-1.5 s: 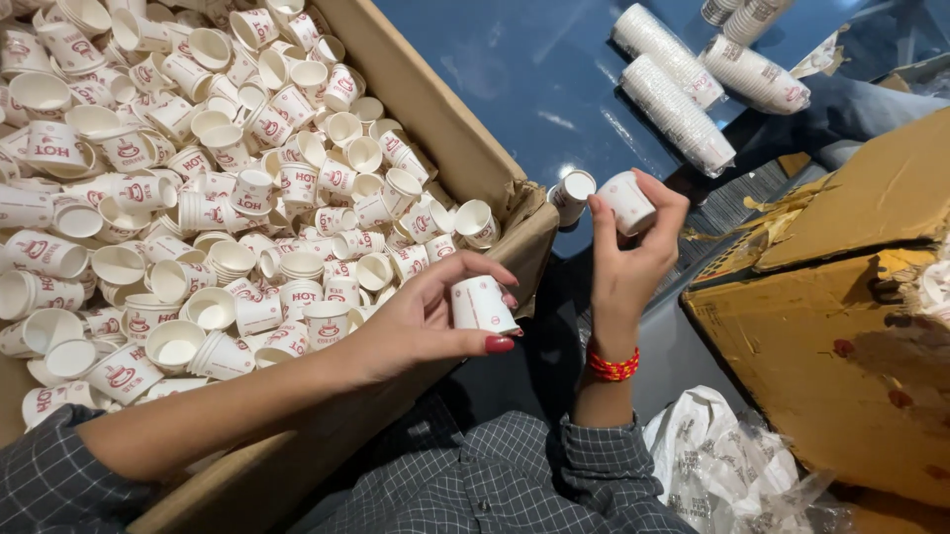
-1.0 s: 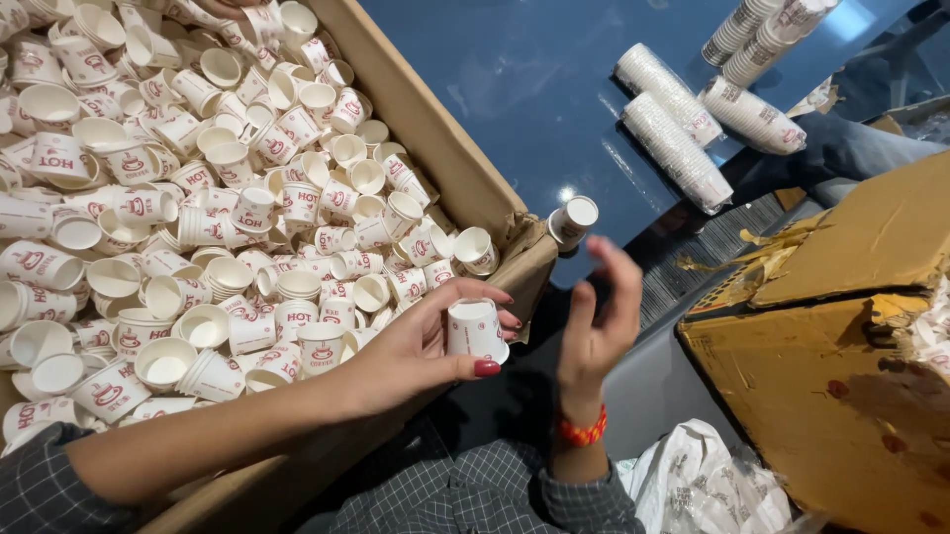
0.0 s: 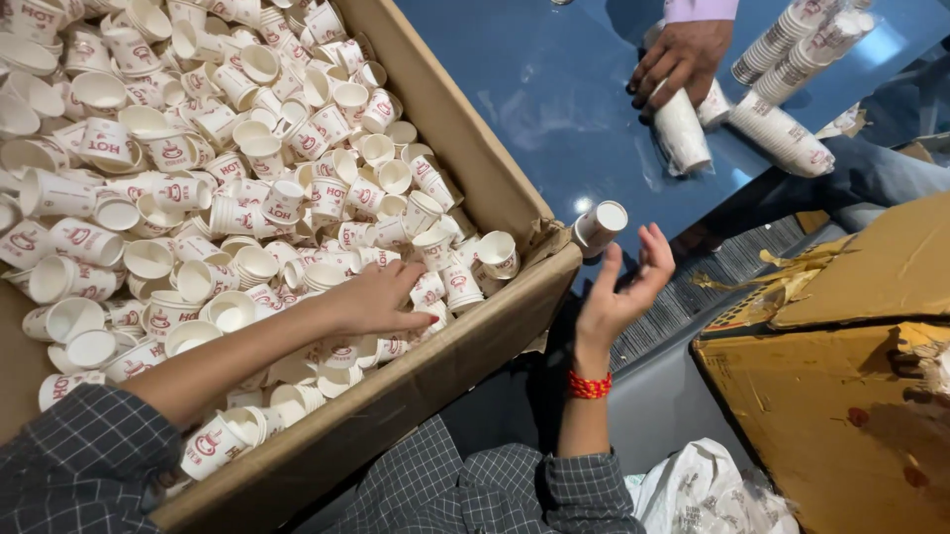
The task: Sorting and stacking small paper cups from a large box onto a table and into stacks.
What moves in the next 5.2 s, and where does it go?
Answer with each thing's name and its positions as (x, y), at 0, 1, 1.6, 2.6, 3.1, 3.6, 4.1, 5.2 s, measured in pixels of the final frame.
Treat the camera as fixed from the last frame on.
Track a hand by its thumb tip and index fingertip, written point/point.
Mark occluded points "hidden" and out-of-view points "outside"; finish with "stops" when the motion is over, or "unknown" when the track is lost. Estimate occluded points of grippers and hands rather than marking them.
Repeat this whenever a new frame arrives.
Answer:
white paper cup with red print: hidden (505, 321) (633, 223) hidden hidden hidden hidden hidden
white paper cup with red print: hidden (465, 261) (464, 301) (635, 201) (614, 201) hidden hidden hidden
nested white paper cups: hidden hidden hidden (480, 319) (519, 343) (607, 203) (608, 187) (608, 187)
nested white paper cups: hidden hidden hidden hidden hidden hidden (415, 312) (506, 352)
left hand: (426, 318)/(418, 263) (486, 303)/(489, 263) (496, 344)/(502, 313) (496, 364)/(505, 331) (504, 371)/(524, 318) (467, 285)/(490, 260) (409, 332)/(419, 299) (517, 398)/(508, 301)
right hand: (613, 245)/(643, 233) (475, 357)/(523, 308) (604, 228)/(642, 206) (594, 213)/(653, 184) (493, 394)/(537, 340) (581, 203)/(622, 194) (718, 284)/(720, 275) (541, 364)/(548, 344)

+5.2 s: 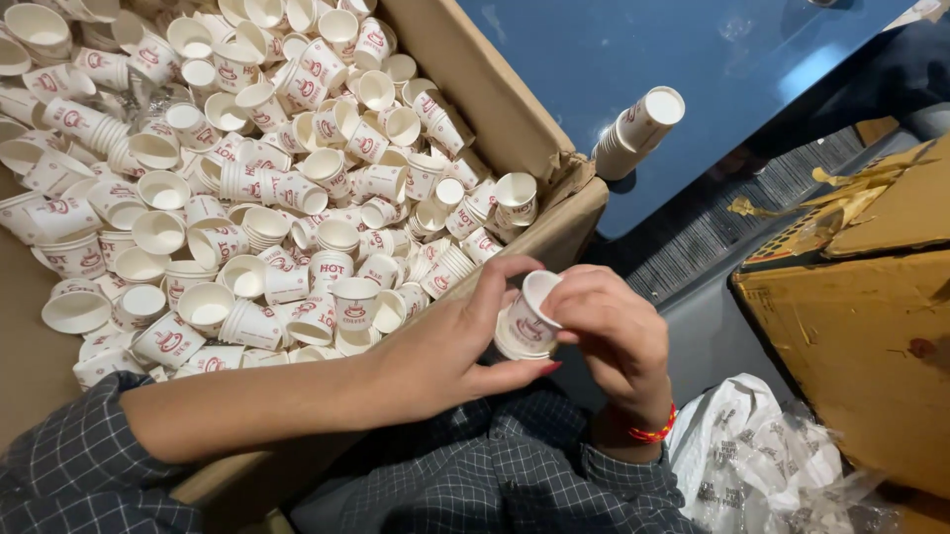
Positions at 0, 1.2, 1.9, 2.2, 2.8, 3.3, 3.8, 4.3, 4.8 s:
nested white paper cups: (530, 316) (660, 123) (652, 115) (652, 115) (652, 115) (652, 115) hidden hidden hidden
white paper cup with red print: hidden hidden hidden (384, 335) (545, 319) (763, 98) (654, 133) (652, 142) (652, 142)
short stack of white paper cups: hidden hidden hidden hidden hidden hidden hidden (455, 240) (555, 332)
left hand: (543, 364)/(530, 262) (422, 292)/(416, 260) (391, 294)/(392, 292) (418, 328)/(422, 331) (533, 364)/(528, 250) (548, 388)/(572, 294) (456, 245)/(460, 201) (452, 252)/(437, 232) (511, 284)/(544, 300)
right hand: (568, 328)/(575, 307) (613, 121)/(663, 99) (714, 203)/(741, 186) (712, 219)/(736, 204) (530, 315)/(519, 248) (714, 96)/(782, 65) (608, 142)/(659, 117) (610, 209)/(695, 177) (493, 340)/(546, 270)

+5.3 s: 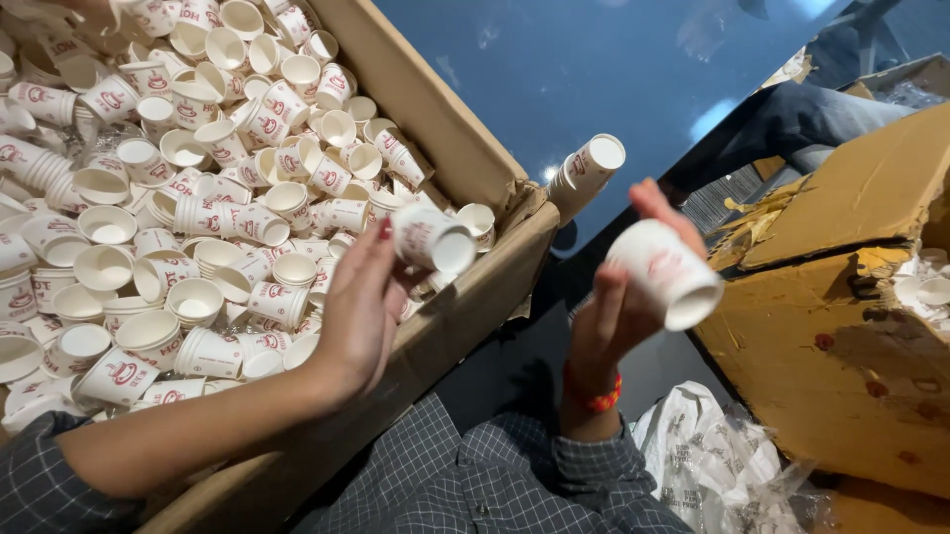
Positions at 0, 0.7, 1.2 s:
white paper cup with red print: (433, 240) (588, 163) (551, 90)
left hand: (398, 240)/(424, 224) (471, 400)/(485, 368) (370, 426)/(411, 391)
right hand: (600, 260)/(665, 208) (548, 185)/(578, 165) (678, 361)/(690, 354)

